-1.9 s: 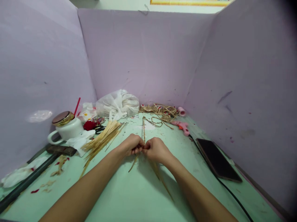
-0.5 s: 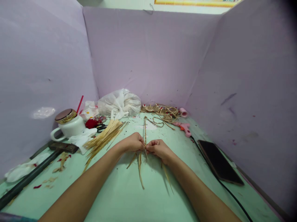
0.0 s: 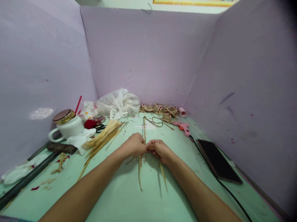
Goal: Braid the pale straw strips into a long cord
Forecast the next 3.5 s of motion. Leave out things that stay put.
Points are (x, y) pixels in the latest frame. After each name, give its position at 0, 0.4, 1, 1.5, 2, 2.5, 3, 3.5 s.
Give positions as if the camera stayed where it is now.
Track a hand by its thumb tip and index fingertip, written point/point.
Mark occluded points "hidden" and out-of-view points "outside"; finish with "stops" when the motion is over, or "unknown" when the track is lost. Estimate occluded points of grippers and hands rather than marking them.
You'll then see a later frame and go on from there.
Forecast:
left hand: (143, 151)/(144, 152) (148, 151)/(146, 153) (143, 149)/(145, 151) (144, 151)/(143, 153) (146, 147)/(143, 149) (143, 150)/(143, 152) (144, 151)/(143, 152) (149, 158)/(149, 157)
right hand: (148, 148)/(148, 148) (147, 150)/(148, 148) (146, 151)/(145, 152) (147, 153)/(146, 156) (150, 141)/(150, 145) (146, 148)/(147, 150) (147, 150)/(147, 150) (149, 151)/(146, 149)

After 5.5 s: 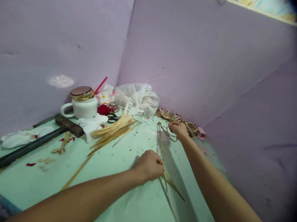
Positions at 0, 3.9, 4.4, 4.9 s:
braided straw cord: (162, 154) (163, 106) (162, 111) (163, 115)
left hand: (159, 170)/(161, 173) (146, 99)/(146, 101) (158, 120)/(159, 123) (158, 121)/(158, 125)
right hand: (167, 124)/(168, 125) (173, 115)/(172, 121) unknown

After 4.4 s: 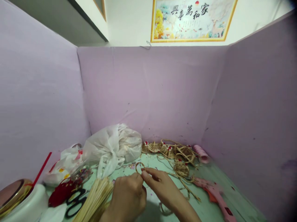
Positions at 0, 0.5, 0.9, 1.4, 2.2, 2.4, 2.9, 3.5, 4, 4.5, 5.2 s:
braided straw cord: (140, 165) (142, 171) (145, 172) (152, 180) (142, 186) (144, 193) (148, 187) (148, 174) (150, 173) (150, 173) (149, 179)
left hand: (137, 186)/(140, 189) (137, 186)/(140, 191) (144, 193)/(145, 197) (139, 188)/(143, 193) (135, 182)/(139, 184) (137, 185)/(141, 186) (143, 189)/(146, 194) (145, 174)/(147, 178) (146, 170)/(148, 172) (144, 169)/(146, 170) (145, 171)/(145, 172)

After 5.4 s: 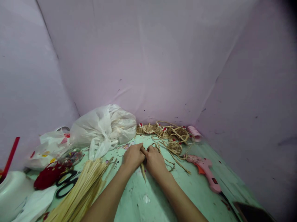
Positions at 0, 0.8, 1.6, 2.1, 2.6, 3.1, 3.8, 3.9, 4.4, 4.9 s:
left hand: (140, 151)/(142, 145) (139, 152)/(142, 150) (139, 151)/(140, 153) (140, 156)/(141, 157) stops
right hand: (147, 156)/(141, 149) (152, 171)/(150, 166) (161, 167)/(156, 164) (151, 147)/(148, 146) (144, 155)/(141, 153) (144, 155)/(143, 152) (144, 155)/(142, 152) (144, 155)/(142, 152) (144, 156)/(143, 155) (144, 153)/(145, 154)

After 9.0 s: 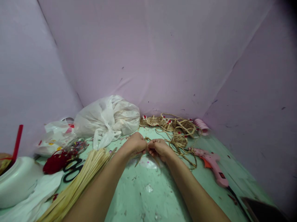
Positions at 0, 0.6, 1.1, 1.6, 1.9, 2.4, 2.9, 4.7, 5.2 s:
left hand: (146, 150)/(146, 152) (148, 148)/(148, 149) (146, 148)/(147, 150) (148, 147)/(146, 148) (148, 148)/(144, 147) (145, 150)/(144, 152) (125, 122)/(125, 125) (181, 108)/(179, 109) (200, 112)/(199, 113)
right hand: (147, 147)/(149, 148) (150, 147)/(150, 147) (149, 149)/(147, 149) (152, 151)/(151, 152) (151, 146)/(150, 147) (148, 148)/(149, 150) (147, 148)/(150, 151) unknown

